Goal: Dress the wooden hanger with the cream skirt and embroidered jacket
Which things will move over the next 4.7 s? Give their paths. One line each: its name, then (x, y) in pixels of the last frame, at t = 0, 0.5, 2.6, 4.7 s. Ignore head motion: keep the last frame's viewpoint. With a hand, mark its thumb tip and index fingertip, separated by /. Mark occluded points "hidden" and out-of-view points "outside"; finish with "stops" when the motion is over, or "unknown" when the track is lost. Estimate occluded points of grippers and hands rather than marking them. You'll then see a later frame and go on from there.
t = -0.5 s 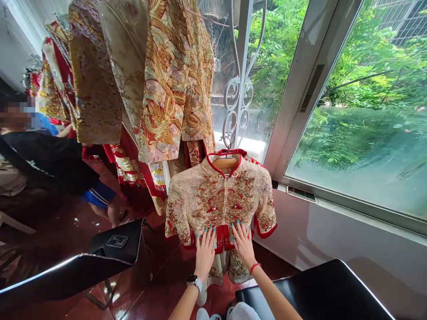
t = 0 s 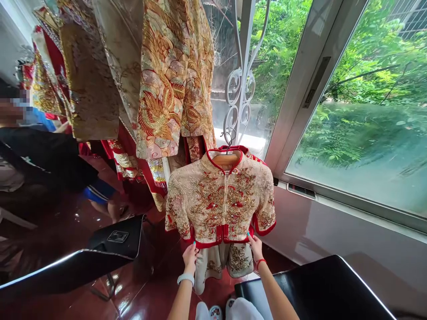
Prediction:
cream embroidered jacket with red trim: (222, 200) (221, 200) (240, 191) outside
left hand: (197, 242)/(195, 247) (186, 243)/(184, 243) (195, 186)/(179, 175) (240, 307)/(244, 301)
right hand: (246, 232)/(249, 240) (251, 236)/(256, 244) (251, 221)/(265, 215) outside

